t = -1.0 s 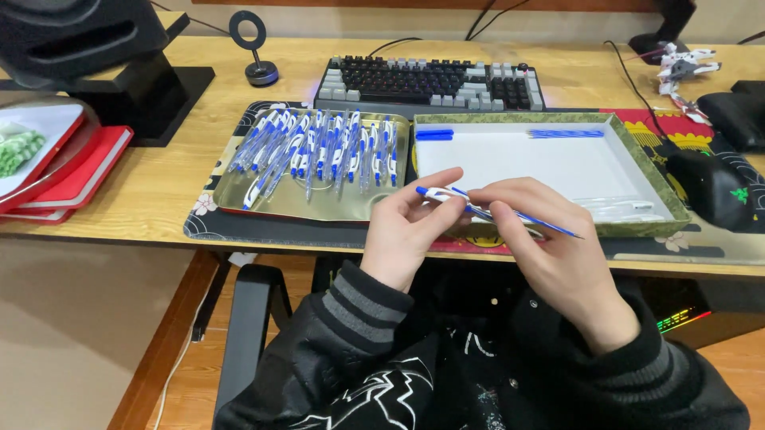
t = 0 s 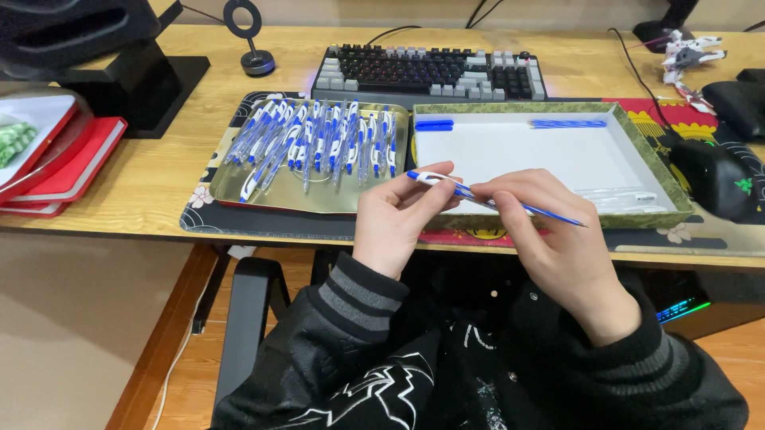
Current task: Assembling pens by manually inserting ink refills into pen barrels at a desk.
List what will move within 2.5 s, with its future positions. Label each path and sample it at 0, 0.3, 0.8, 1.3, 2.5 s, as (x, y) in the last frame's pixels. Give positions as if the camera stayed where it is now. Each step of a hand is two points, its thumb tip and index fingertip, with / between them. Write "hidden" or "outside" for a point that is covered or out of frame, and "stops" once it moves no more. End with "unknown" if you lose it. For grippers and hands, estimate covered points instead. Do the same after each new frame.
clear pen barrel with white clip and blue button: (458, 190) (471, 202) (474, 210) (471, 215) (486, 227)
blue ink refill: (526, 208) (536, 196) (542, 182) (561, 172) (567, 183)
left hand: (449, 187)/(452, 168) (464, 196)/(467, 175) (486, 211)/(482, 202) (483, 212)/(482, 200) (500, 239)/(493, 237)
right hand: (500, 195)/(477, 196) (507, 184)/(482, 190) (529, 177)/(494, 199) (553, 159)/(516, 180) (514, 183)/(510, 188)

